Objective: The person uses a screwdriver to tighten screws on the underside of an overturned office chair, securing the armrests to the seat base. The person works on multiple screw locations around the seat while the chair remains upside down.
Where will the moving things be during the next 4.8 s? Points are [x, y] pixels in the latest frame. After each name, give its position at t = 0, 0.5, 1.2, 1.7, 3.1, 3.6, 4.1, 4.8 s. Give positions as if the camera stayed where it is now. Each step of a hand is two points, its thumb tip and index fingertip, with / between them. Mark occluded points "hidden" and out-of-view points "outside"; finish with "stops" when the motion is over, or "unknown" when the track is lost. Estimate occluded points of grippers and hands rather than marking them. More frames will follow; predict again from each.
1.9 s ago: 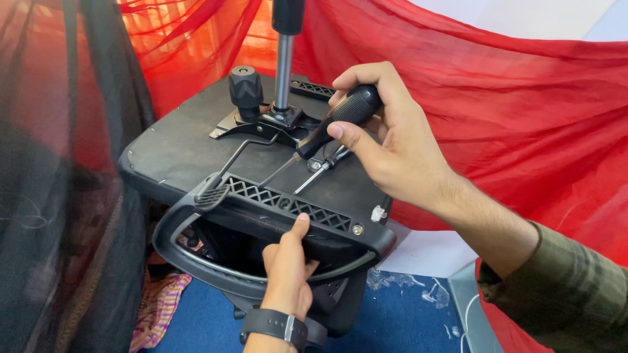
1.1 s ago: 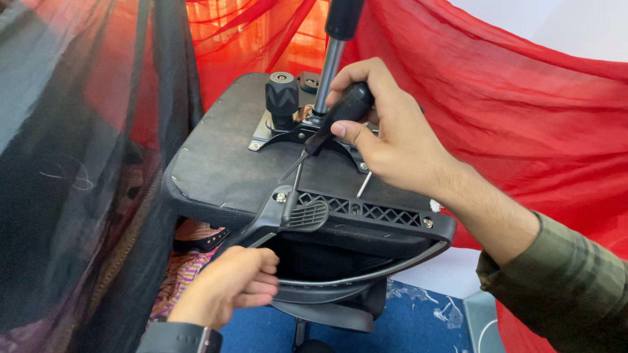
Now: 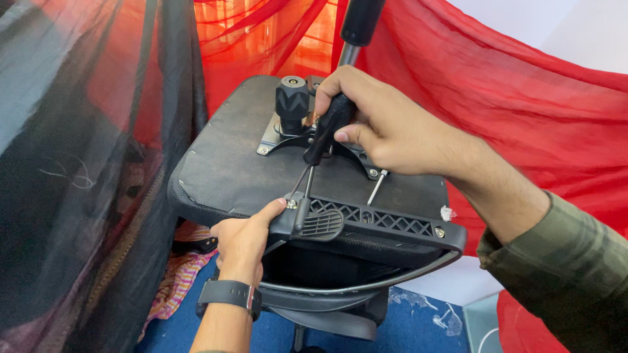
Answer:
black-handled screwdriver: [322, 143] [319, 139] [319, 142] [313, 144] [296, 139] [302, 140] [310, 138] [294, 140]
right hand: [343, 135]/[323, 108] [344, 130]/[322, 105] [344, 133]/[321, 108] [316, 142]/[302, 101] [276, 110]/[277, 84] [292, 106]/[299, 85] [301, 118]/[323, 89] [283, 98]/[281, 77]

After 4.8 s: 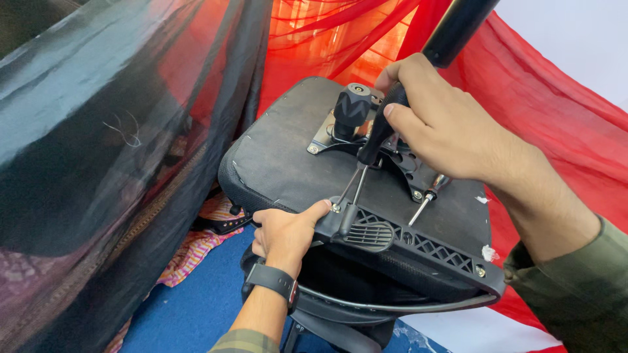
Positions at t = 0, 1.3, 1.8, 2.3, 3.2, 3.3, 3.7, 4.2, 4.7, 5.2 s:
right hand: [377, 100]/[376, 79] [388, 85]/[404, 108] [388, 90]/[402, 112] [380, 97]/[385, 101] [381, 85]/[393, 102] [380, 100]/[376, 96] [369, 105]/[368, 104] [371, 98]/[372, 104] [381, 104]/[372, 101] [386, 111]/[378, 98]

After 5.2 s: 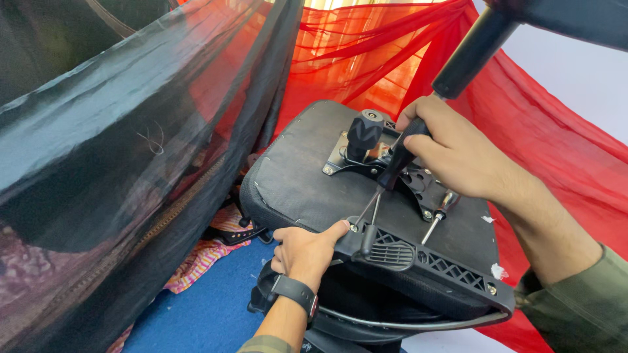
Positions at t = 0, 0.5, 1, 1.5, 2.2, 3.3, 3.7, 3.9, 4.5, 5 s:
right hand: [404, 138]/[396, 125] [403, 137]/[398, 124] [414, 135]/[411, 122] [399, 134]/[392, 123] [395, 146]/[416, 137] [389, 126]/[402, 135] [397, 139]/[409, 139] [398, 138]/[392, 117] [396, 150]/[406, 132] [384, 150]/[400, 130]

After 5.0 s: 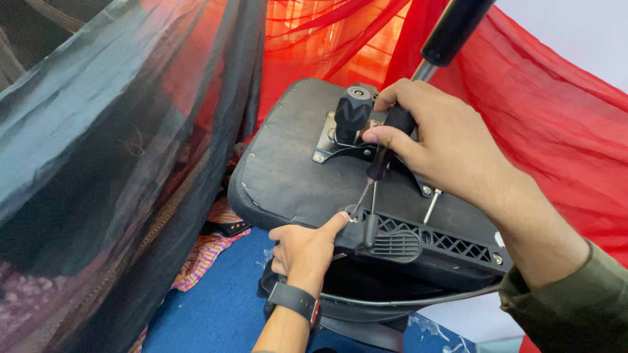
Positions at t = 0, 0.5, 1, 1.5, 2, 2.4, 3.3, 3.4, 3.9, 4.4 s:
black-handled screwdriver: [383, 158] [390, 158] [398, 166] [386, 169] [387, 168] [394, 166] [389, 165] [391, 163] [382, 166] [388, 162]
left hand: [348, 217]/[275, 241] [346, 218]/[274, 243] [343, 219]/[260, 240] [343, 220]/[268, 242] [347, 222]/[262, 243] [344, 218]/[274, 241] [342, 216]/[269, 242] stops
right hand: [370, 135]/[385, 110] [381, 129]/[385, 102] [395, 142]/[407, 127] [384, 151]/[403, 141] [382, 149]/[404, 140] [400, 140]/[416, 130] [394, 137]/[392, 112] [391, 142]/[383, 113] [374, 132]/[395, 136] [388, 149]/[375, 120]

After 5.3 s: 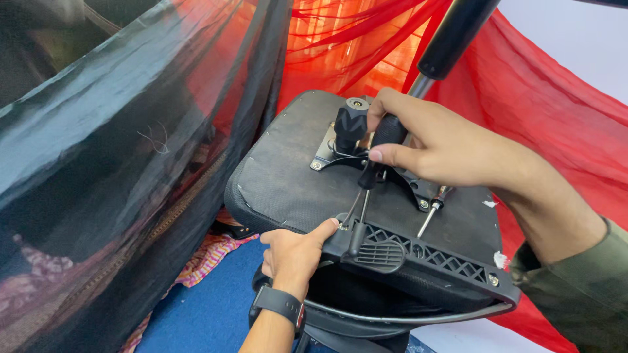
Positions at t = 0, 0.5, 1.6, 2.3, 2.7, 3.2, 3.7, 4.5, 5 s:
black-handled screwdriver: [374, 165] [371, 172] [368, 168] [362, 182] [368, 183] [377, 180] [369, 179] [379, 179] [378, 183]
black office chair: [366, 209] [364, 210] [356, 204] [352, 207] [352, 209] [352, 207] [357, 210] stops
left hand: [337, 223]/[259, 243] [337, 223]/[255, 243] [335, 223]/[269, 245] [334, 222]/[267, 248] [333, 224]/[263, 250] [334, 227]/[267, 251] [335, 228]/[261, 251] [334, 230]/[265, 253] [335, 230]/[268, 253]
right hand: [377, 159]/[377, 134] [378, 174]/[366, 156] [361, 154]/[381, 137] [371, 175]/[359, 161] [375, 173]/[369, 168] [376, 150]/[375, 143] [365, 140]/[366, 131] [383, 110]/[389, 143] [383, 112]/[384, 144]

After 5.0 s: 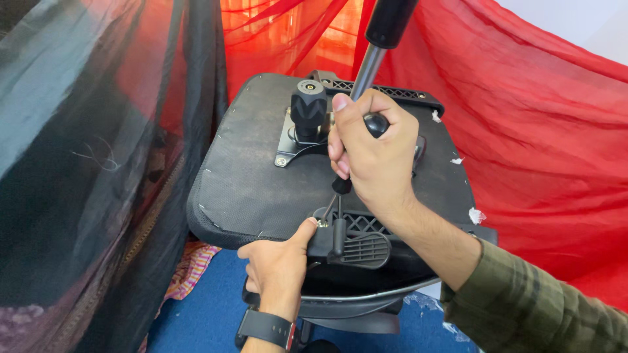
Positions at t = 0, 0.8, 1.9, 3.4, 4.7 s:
black-handled screwdriver: [349, 172] [461, 137] [434, 203] [368, 209] hidden
black office chair: [335, 196] [332, 196] [332, 197] [348, 189] [340, 182]
left hand: [316, 221]/[254, 257] [312, 221]/[232, 247] [325, 256]/[316, 203] [335, 202]/[320, 174] [388, 248]/[357, 209]
right hand: [341, 98]/[348, 130] [481, 106]/[492, 83] [414, 225]/[427, 224] [357, 220]/[365, 216] [465, 160]/[477, 152]

